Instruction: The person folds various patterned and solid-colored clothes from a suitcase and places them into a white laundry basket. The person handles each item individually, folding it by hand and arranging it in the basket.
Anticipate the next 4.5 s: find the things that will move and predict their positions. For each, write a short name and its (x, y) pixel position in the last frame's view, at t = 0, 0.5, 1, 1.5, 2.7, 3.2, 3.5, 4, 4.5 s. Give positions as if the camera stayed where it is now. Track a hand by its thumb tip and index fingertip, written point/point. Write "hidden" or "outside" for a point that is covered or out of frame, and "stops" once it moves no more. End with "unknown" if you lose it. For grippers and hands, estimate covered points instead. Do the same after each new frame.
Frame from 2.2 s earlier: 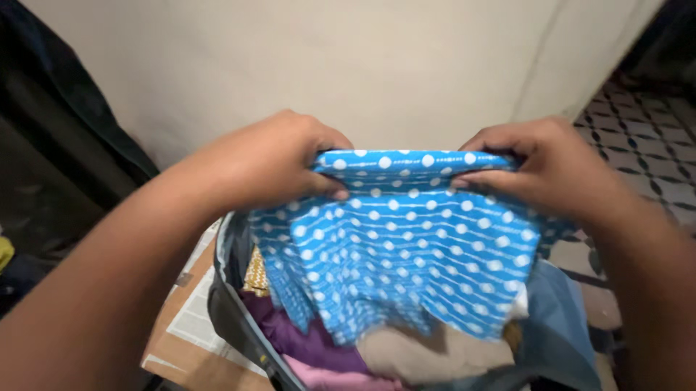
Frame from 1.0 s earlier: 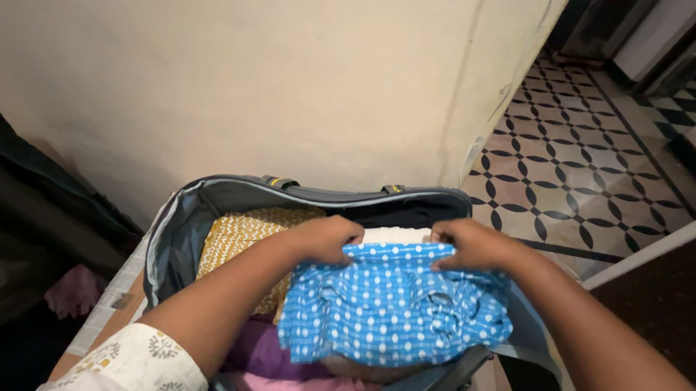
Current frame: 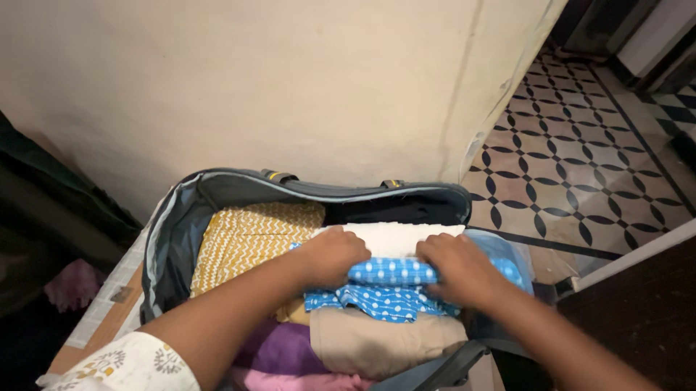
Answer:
blue polka-dot garment: (396, 280) (392, 307) (305, 273) outside outside outside outside outside outside
left hand: (346, 277)/(358, 265) (360, 327)/(362, 276) (273, 269)/(285, 238) outside outside outside outside outside outside
right hand: (428, 289)/(420, 261) (427, 335)/(414, 281) (354, 278)/(327, 237) outside outside outside outside outside outside

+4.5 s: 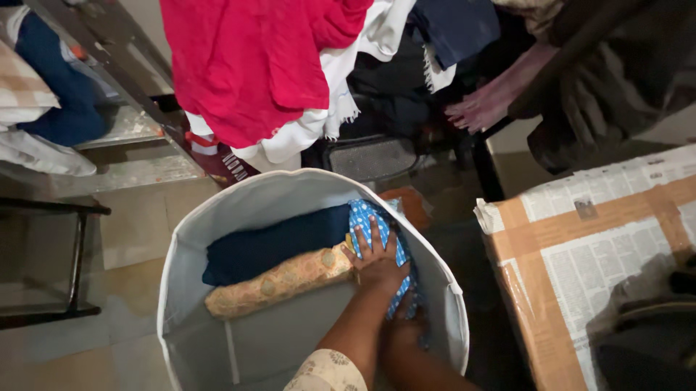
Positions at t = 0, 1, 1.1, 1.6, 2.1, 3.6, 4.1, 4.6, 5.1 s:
blue polka-dot garment: (396, 261) (403, 301) stops
left hand: (411, 265)/(391, 227) (677, 242)/outside outside outside outside unknown
right hand: (376, 334)/(383, 304) outside outside outside outside unknown

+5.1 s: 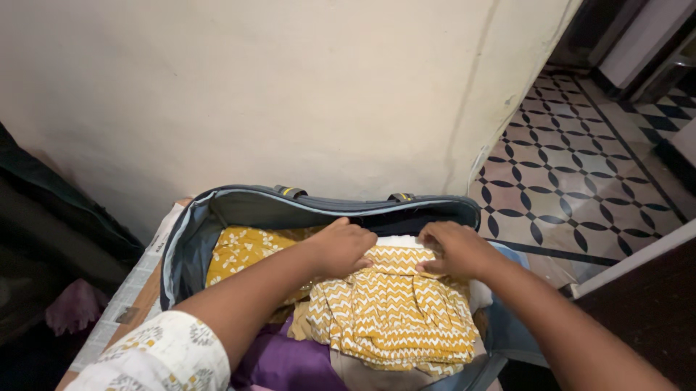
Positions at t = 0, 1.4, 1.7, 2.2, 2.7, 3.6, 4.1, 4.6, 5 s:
yellow zigzag garment: (394, 302) (396, 262) (410, 249) (241, 252) outside outside outside outside outside
left hand: (371, 267)/(366, 251) (399, 260)/(403, 248) (354, 276)/(362, 258) (115, 303)/(122, 269) outside outside outside outside outside
right hand: (420, 269)/(423, 241) (425, 298)/(401, 254) (433, 258)/(415, 244) (258, 279)/(234, 267) outside outside outside outside outside

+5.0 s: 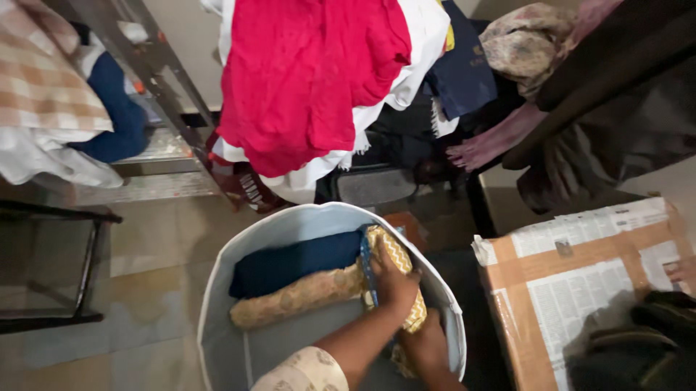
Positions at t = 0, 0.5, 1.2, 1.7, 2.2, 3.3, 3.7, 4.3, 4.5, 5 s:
yellow zigzag garment: (402, 285) (397, 277) (394, 275) (408, 279) (408, 285) (372, 231) stops
mustard floral garment: (664, 355) (664, 355) (664, 355) (664, 355) (664, 355) (664, 355) (650, 348) (636, 356) (647, 355) outside
white fabric laundry basket: (328, 310) (328, 310) (315, 298) outside stops
left hand: (420, 269)/(376, 235) (410, 274)/(375, 253) (404, 262)/(375, 248) (400, 271)/(403, 247) (392, 270)/(392, 239) outside outside outside outside outside
right hand: (399, 327)/(423, 317) (429, 295)/(458, 266) (418, 280)/(418, 280) (400, 320)/(397, 284) (396, 335)/(401, 292) outside outside (689, 371)/(686, 387) (681, 375)/(679, 384) outside

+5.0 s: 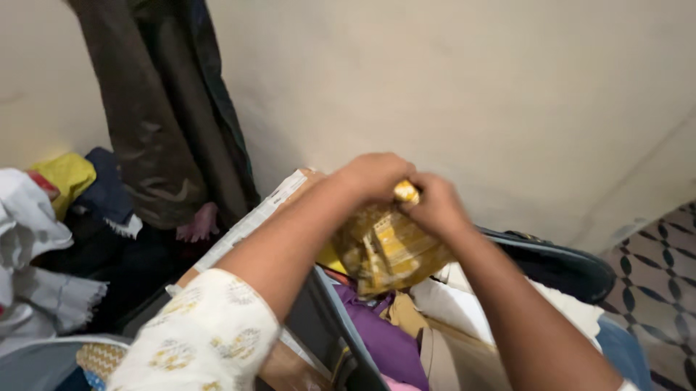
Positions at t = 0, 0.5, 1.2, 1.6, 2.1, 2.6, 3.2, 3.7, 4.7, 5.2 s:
mustard floral garment: (391, 244) (568, 287) (484, 348) (482, 356) (519, 341) (517, 319) (519, 326) (460, 256) outside outside
left hand: (395, 196)/(408, 184) (554, 187)/(538, 186) (453, 275)/(472, 273) (467, 328)/(476, 299) (504, 309)/(515, 283) (490, 317)/(495, 304) (492, 340)/(490, 328) (433, 293)/(454, 257) outside outside
right hand: (396, 205)/(401, 182) (623, 203)/(603, 199) (524, 320)/(525, 307) (524, 350)/(525, 330) (553, 342)/(541, 305) (548, 329)/(545, 289) (539, 345)/(532, 304) (485, 263)/(466, 233) outside outside

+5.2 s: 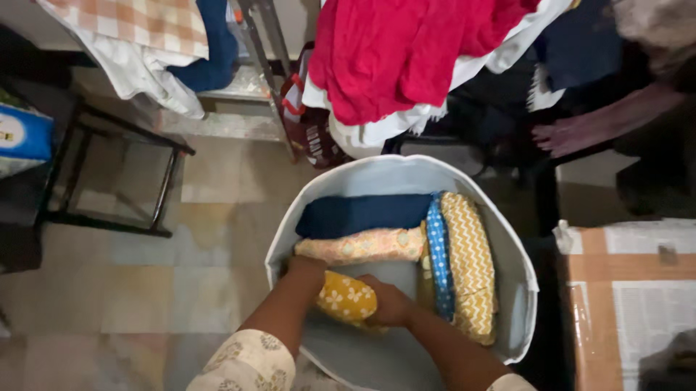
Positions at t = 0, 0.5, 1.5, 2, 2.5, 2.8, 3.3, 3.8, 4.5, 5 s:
mustard floral garment: (346, 296) (346, 301) (386, 208) (398, 186) (407, 196) (405, 196) (393, 189) stops
white fabric laundry basket: (400, 277) (400, 277) (407, 267) (407, 261) (403, 262) (405, 252) (410, 250) (406, 241) (422, 236) (422, 236)
left hand: (315, 287)/(319, 265) (314, 278)/(311, 272) (384, 186)/(388, 188) (376, 184)/(387, 170) (378, 186)/(382, 185) (375, 184)/(385, 180) (390, 169)/(395, 167) (378, 170)/(387, 159) (404, 220)/(414, 211) outside
right hand: (361, 320)/(358, 282) (373, 322)/(363, 288) (416, 225)/(409, 199) (407, 204)/(424, 184) (378, 205)/(376, 191) (377, 209)/(375, 195) (368, 271)/(363, 267) (368, 262)/(364, 260) (415, 253)/(406, 255) outside

